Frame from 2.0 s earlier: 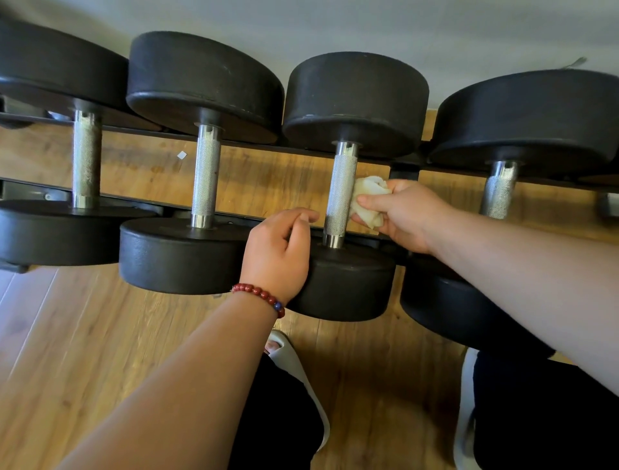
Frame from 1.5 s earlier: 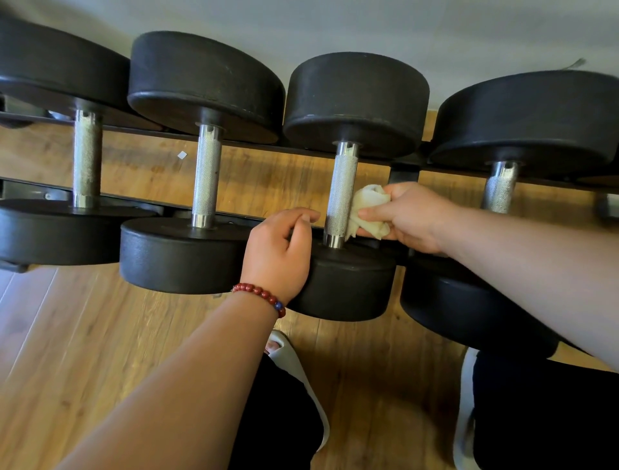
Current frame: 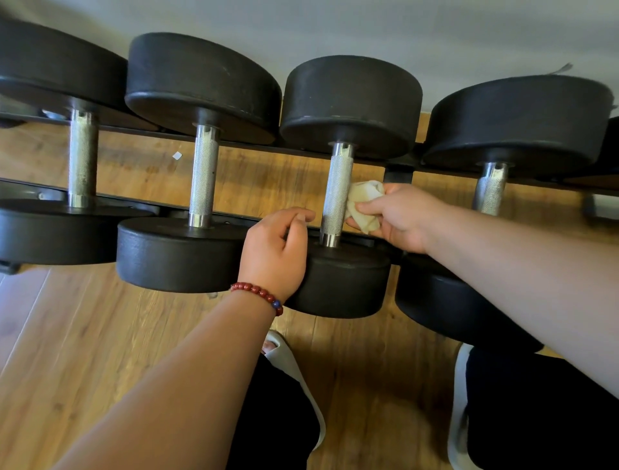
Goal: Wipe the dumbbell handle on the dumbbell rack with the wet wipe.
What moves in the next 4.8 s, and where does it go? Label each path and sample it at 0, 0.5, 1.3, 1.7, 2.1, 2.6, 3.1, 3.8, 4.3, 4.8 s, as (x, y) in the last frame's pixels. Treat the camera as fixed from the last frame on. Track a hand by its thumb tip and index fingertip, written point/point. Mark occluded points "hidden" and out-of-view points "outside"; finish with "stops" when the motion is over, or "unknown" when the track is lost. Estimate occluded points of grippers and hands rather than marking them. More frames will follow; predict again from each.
crumpled white wet wipe: (364, 204) (359, 206) (222, 270) (106, 274) (126, 239) (172, 203) (179, 168) (182, 180) (181, 159) (187, 175)
left hand: (294, 214)/(313, 210) (297, 221)/(298, 199) (118, 301)/(117, 252) outside (35, 267)/(37, 219) (94, 223)/(91, 193) (126, 208)/(112, 189) (132, 211)/(123, 194) stops
right hand: (351, 209)/(349, 192) (358, 209)/(338, 187) (262, 292)/(194, 247) (157, 285)/(74, 246) (172, 256)/(109, 221) (208, 213)/(155, 181) (208, 176)/(170, 162) (206, 200)/(183, 184) (225, 183)/(179, 168) (223, 192)/(183, 175)

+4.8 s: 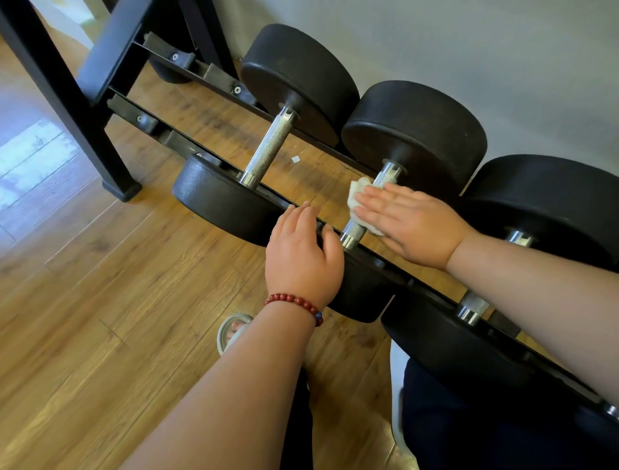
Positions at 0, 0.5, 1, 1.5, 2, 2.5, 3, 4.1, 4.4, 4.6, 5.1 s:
crumpled white wet wipe: (362, 202) (352, 204) (356, 199) (346, 217) (376, 178) (358, 203) (383, 179) (380, 219) (376, 221) (382, 229) (377, 216)
left hand: (325, 223)/(317, 203) (327, 223)/(317, 204) (325, 224)/(316, 205) (325, 225)/(317, 205) (324, 223)/(318, 204) (325, 224)/(317, 205) (324, 224)/(318, 205) (324, 222)/(322, 204) (324, 223)/(322, 205) (324, 222)/(322, 207) (340, 221)/(329, 203)
right hand: (383, 229)/(360, 201) (385, 231)/(352, 211) (388, 226)/(357, 204) (385, 243)/(348, 227) (392, 218)/(373, 185) (386, 244)/(357, 212) (399, 218)/(381, 184) (379, 199)/(384, 193) (379, 200)/(386, 191) (381, 216)/(390, 195) (392, 247)/(379, 213)

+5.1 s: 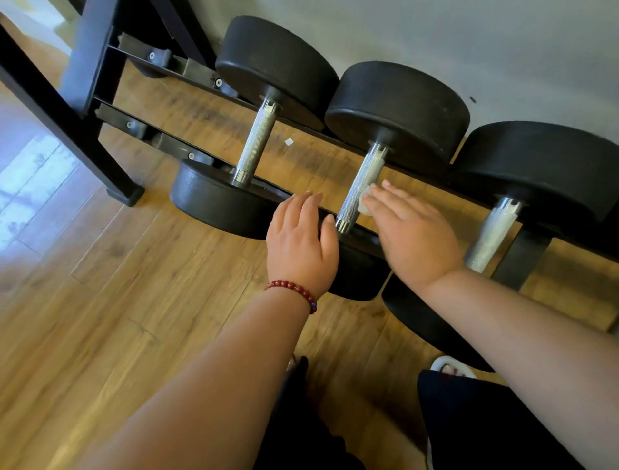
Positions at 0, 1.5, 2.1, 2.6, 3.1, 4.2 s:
crumpled white wet wipe: (367, 200) hidden (315, 176) (354, 187) (349, 193) (365, 213)
left hand: (328, 213)/(319, 193) (319, 154)/(322, 145) (268, 170)/(299, 147) (316, 205)/(343, 182) (319, 207)/(347, 181) (330, 206)/(347, 173)
right hand: (384, 228)/(368, 197) (371, 192)/(360, 165) (307, 200)/(317, 184) (351, 214)/(358, 191) (353, 213)/(361, 188) (364, 198)/(368, 188)

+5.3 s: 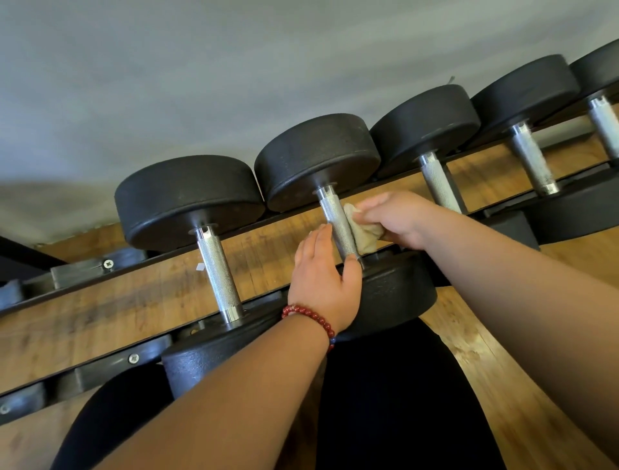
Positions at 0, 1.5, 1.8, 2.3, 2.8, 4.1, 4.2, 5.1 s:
crumpled white wet wipe: (362, 228) (323, 230) (322, 222) (338, 222) (327, 229) (341, 239) (341, 239) (337, 219)
left hand: (350, 250)/(330, 219) (318, 223)/(327, 216) (316, 220)/(327, 209) (336, 217)/(345, 214) (328, 223)/(340, 215) (348, 234)/(349, 237) (346, 231)/(347, 233) (341, 216)/(344, 218)
right hand: (353, 217)/(346, 210) (368, 227)/(359, 224) (359, 250)/(358, 236) (360, 245)/(358, 240) (364, 244)/(361, 242) (364, 248)/(361, 253) stops

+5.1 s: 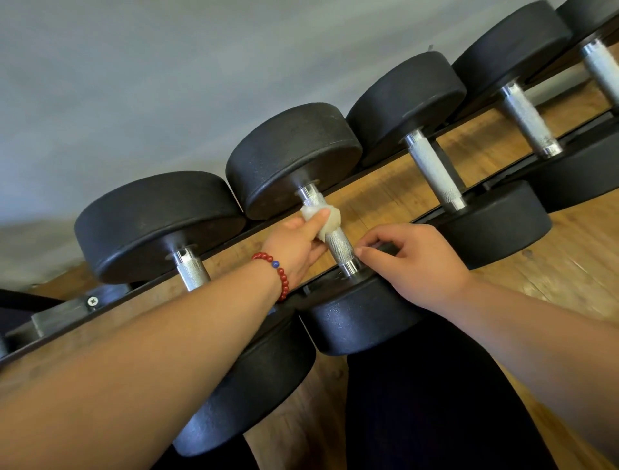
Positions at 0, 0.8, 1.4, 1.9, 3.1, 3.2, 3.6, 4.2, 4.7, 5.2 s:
crumpled white wet wipe: (324, 219) (319, 243) (335, 236) (378, 216) (347, 245) (351, 243) (347, 241) (359, 211) (357, 242) (369, 243)
left hand: (328, 215)/(332, 217) (329, 236)/(330, 237) (313, 216)/(321, 198) (318, 235)/(341, 232) (323, 269)/(318, 240) (324, 267)/(318, 240) (325, 266)/(315, 238) (311, 251)/(304, 230) (313, 254)/(308, 231) (314, 254)/(311, 232)
right hand: (356, 247)/(352, 253) (345, 257)/(350, 201) (332, 222)/(317, 186) (373, 199)/(370, 196) (336, 251)/(326, 242) (338, 251)/(330, 238) (338, 238)/(330, 231) (352, 204)/(359, 198) (352, 242)/(344, 231) (362, 246)/(347, 246)

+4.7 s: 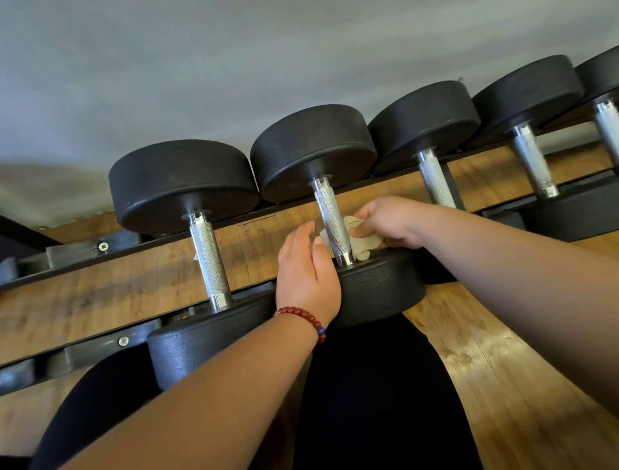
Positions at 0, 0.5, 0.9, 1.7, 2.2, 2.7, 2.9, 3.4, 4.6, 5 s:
crumpled white wet wipe: (356, 238) (367, 242) (359, 243) (353, 223) (262, 255) (204, 287) (199, 286) (196, 260) (194, 260) (192, 269)
left hand: (316, 236)/(315, 218) (316, 237)/(317, 219) (316, 239)/(317, 220) (310, 240)/(308, 216) (210, 272)/(207, 249) (163, 306)/(165, 289) (158, 303)/(161, 286) (154, 301)/(157, 277) (154, 308)/(163, 284) (152, 310)/(162, 286)
right hand: (352, 237)/(346, 227) (360, 243)/(346, 241) (357, 246)/(344, 246) (358, 222)/(334, 211) (303, 268)/(266, 248) (238, 296)/(213, 279) (234, 294)/(206, 278) (245, 268)/(200, 258) (246, 260)/(203, 264) (236, 260)/(200, 265)

